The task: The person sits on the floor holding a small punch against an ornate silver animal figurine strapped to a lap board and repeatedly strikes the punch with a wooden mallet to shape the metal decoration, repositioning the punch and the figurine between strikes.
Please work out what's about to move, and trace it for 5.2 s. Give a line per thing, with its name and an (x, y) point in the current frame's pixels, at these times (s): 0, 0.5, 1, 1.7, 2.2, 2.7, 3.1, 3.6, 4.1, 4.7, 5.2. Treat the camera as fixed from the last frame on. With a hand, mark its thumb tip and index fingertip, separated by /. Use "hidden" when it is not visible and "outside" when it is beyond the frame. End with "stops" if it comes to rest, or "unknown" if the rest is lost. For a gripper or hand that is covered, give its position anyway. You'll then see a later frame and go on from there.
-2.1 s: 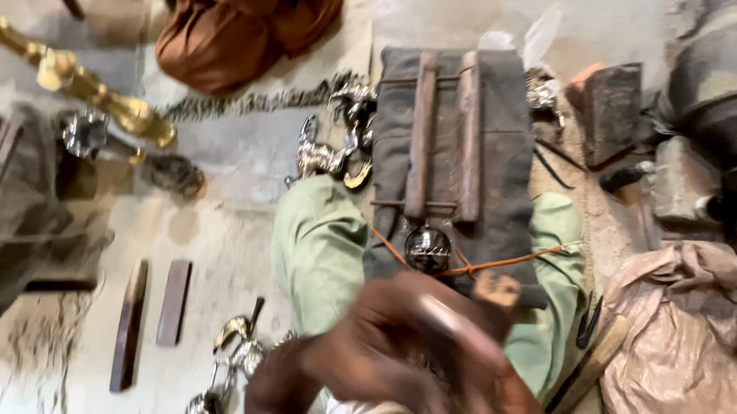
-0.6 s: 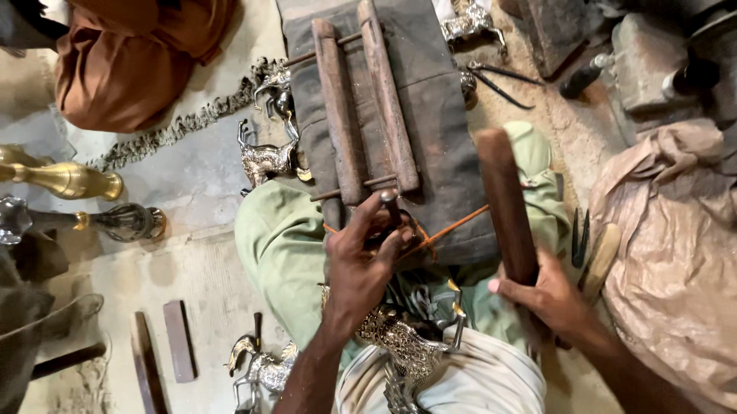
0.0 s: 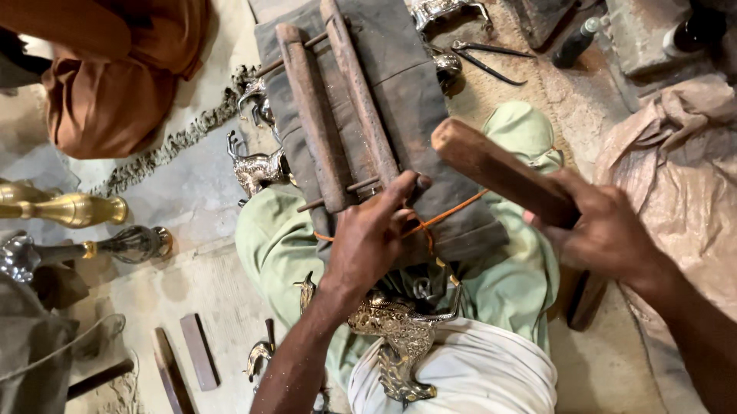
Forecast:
wooden mallet stick: (530, 193) (474, 283) (482, 225) (491, 165) (504, 122) (513, 118) (548, 50) (525, 88) (519, 104) (520, 109) (514, 136)
small metal punch: (416, 192) (314, 186) (323, 137) (362, 151) (361, 170) (363, 171) (374, 155) (375, 150) (380, 147) (380, 148) (364, 151)
ornate silver horse figurine: (401, 329) (397, 331) (389, 294) (388, 280) stops
left hand: (395, 224)/(412, 176) (342, 199)/(303, 169) (349, 142)/(311, 117) (364, 171)/(352, 128) (364, 179)/(358, 134) (363, 180)/(364, 134) (360, 179)/(364, 130) (356, 183)/(367, 125) (359, 179)/(369, 122) (355, 186)/(372, 115) (350, 177)/(347, 123)
right hand: (532, 228)/(533, 191) (437, 330)/(443, 313) (436, 272)/(447, 249) (485, 213)/(497, 175) (532, 125)/(532, 97) (553, 124)/(536, 99) (527, 110)/(537, 96) (525, 109)/(529, 82) (534, 126)/(532, 99) (537, 139)/(537, 118) (548, 151)/(546, 133)

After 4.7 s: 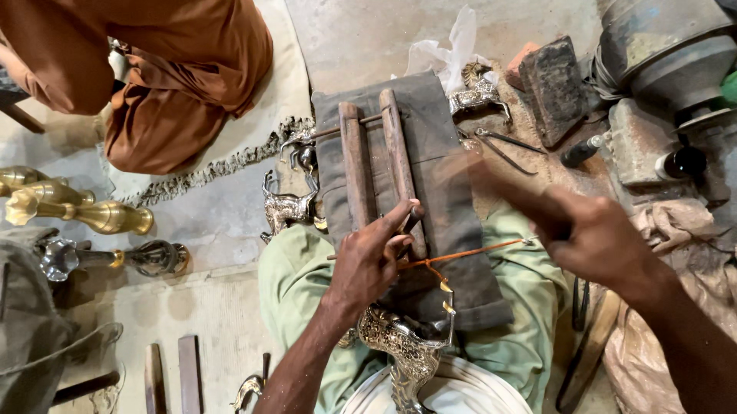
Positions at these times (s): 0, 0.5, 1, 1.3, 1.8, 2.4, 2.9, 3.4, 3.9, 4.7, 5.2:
wooden mallet stick: (532, 205) (524, 225) (510, 197) (499, 184) (515, 172) (509, 173) (526, 170) (520, 171) (524, 179) (526, 158) (506, 144)
small metal punch: (410, 221) (394, 220) (380, 219) (382, 227) (380, 235) (386, 224) (389, 225) (390, 223) (393, 228) (382, 222) (386, 226)
left hand: (381, 248)/(409, 195) (376, 238)/(384, 194) (383, 236)/(372, 202) (382, 237)/(371, 205) (382, 240)/(374, 206) (382, 240)/(378, 207) (381, 239)/(379, 203) (379, 242)/(384, 202) (375, 248)/(388, 205) (380, 238)/(374, 203) (384, 240)/(377, 209)
right hand: (544, 232)/(546, 215) (553, 245)/(552, 228) (545, 213)/(532, 173) (524, 191)/(511, 155) (526, 167)/(519, 141) (524, 174)/(524, 146) (544, 174)/(531, 144) (537, 175)/(535, 147) (538, 175)/(527, 150) (545, 154)/(524, 132) (519, 151)/(515, 125)

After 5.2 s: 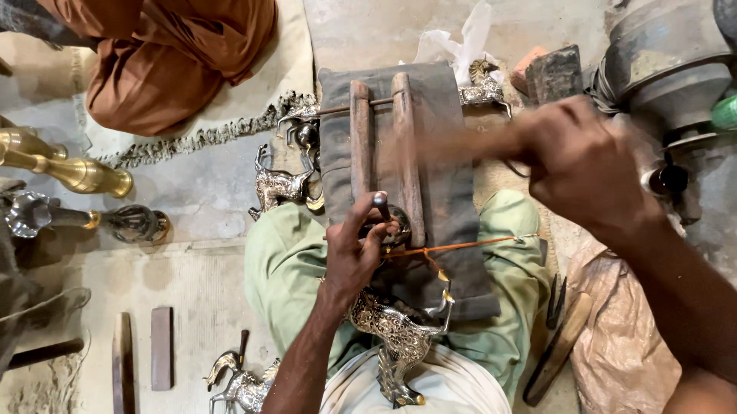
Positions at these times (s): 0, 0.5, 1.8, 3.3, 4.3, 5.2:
wooden mallet stick: (512, 140) (513, 185) (524, 194) (528, 197) (504, 195) (528, 163)
small metal punch: (383, 210) (376, 184) (410, 199) (413, 197) (407, 197) (398, 196)
left hand: (379, 225)/(377, 193) (388, 210)/(381, 169) (378, 220)/(412, 183) (400, 217)/(418, 183) (398, 216)/(418, 181) (372, 214)/(398, 178)
right hand: (524, 149)/(525, 122) (520, 192)/(525, 161) (518, 227)/(532, 191) (507, 235)/(522, 205) (509, 219)/(521, 183) (528, 191)/(525, 162)

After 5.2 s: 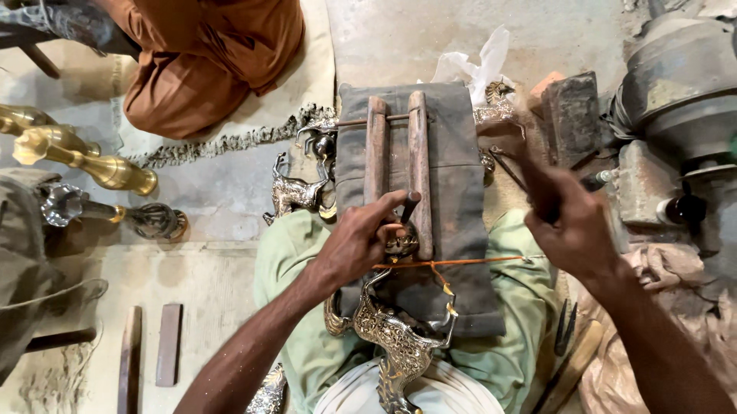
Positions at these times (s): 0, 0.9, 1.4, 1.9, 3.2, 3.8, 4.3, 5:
wooden mallet stick: (539, 184) (535, 210) (554, 216) (567, 203) (567, 171) (552, 198) (587, 198) (546, 216)
small metal punch: (408, 209) (418, 213) (427, 212) (433, 212) (422, 208) (424, 210) stops
left hand: (381, 225)/(409, 191) (392, 231)/(427, 196) (409, 232)/(430, 196) (414, 231)/(441, 200) (394, 225)/(426, 191) (397, 225)/(426, 191) (414, 229)/(436, 198) (419, 227)/(437, 196)
right hand: (538, 212)/(536, 183) (560, 221)/(562, 189) (559, 229)/(574, 201) (559, 245)/(564, 215) (551, 200)/(574, 165) (563, 222)/(571, 179) (562, 231)/(590, 194) (556, 238)/(572, 198)

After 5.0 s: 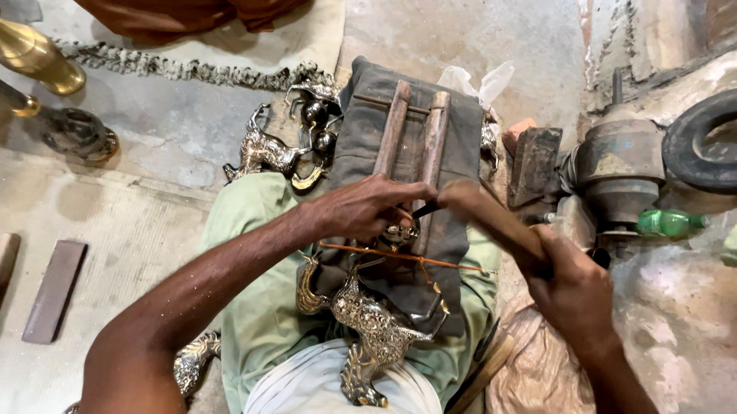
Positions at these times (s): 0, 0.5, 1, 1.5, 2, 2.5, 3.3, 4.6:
wooden mallet stick: (516, 239) (518, 203) (539, 185) (537, 190) (529, 196) (537, 186) (500, 244) (502, 248)
small metal punch: (425, 210) (413, 200) (402, 195) (404, 199) (402, 201) (404, 202) (424, 210) (412, 214)
left hand: (411, 222)/(439, 197) (402, 215)/(423, 186) (375, 208)/(403, 177) (377, 210)/(409, 182) (379, 209)/(407, 184) (388, 208)/(412, 184) (412, 228)/(434, 195) (393, 225)/(424, 195)
right hand: (519, 259)/(541, 229) (525, 218)/(543, 187) (531, 196)/(540, 169) (552, 201)/(555, 170) (544, 204)/(554, 177) (551, 220)/(556, 192) (484, 278)/(509, 247) (516, 272)/(525, 227)

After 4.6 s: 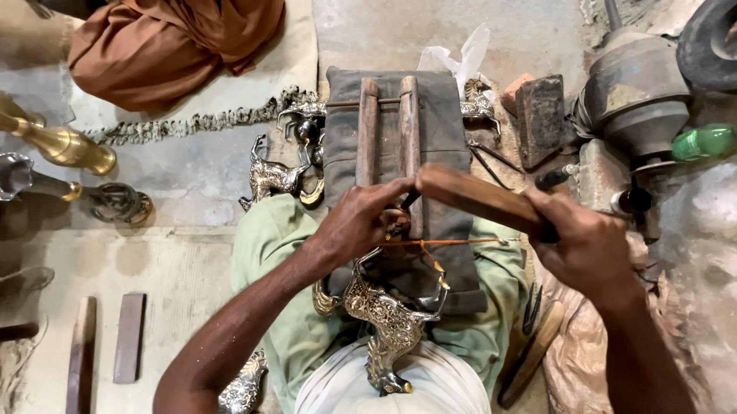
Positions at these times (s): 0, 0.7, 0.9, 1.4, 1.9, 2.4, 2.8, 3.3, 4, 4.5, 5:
wooden mallet stick: (512, 212) (517, 189) (518, 181) (518, 183) (509, 179) (507, 173) (497, 166) (458, 156) (487, 146) (467, 146) (425, 150)
small metal punch: (409, 200) (401, 198) (400, 198) (391, 200) (384, 200) (376, 210) (368, 210) (368, 199) (363, 206) (356, 212) (350, 214)
left hand: (394, 215)/(415, 178) (391, 213)/(407, 184) (385, 212)/(405, 183) (372, 210)/(391, 185) (380, 210)/(383, 187) (377, 210)/(378, 193) (373, 211)/(379, 189) (366, 210)/(380, 185) (375, 205)/(377, 184) (372, 206)/(371, 184) (376, 207)/(369, 180)
right hand: (534, 233)/(530, 185) (537, 222)/(520, 173) (530, 218)/(517, 170) (533, 200)/(512, 157) (528, 187)/(506, 156) (515, 181)/(497, 150) (498, 175)/(478, 139) (491, 170)/(470, 139) (463, 149)/(451, 120) (440, 166)/(414, 134) (431, 155)/(406, 123)

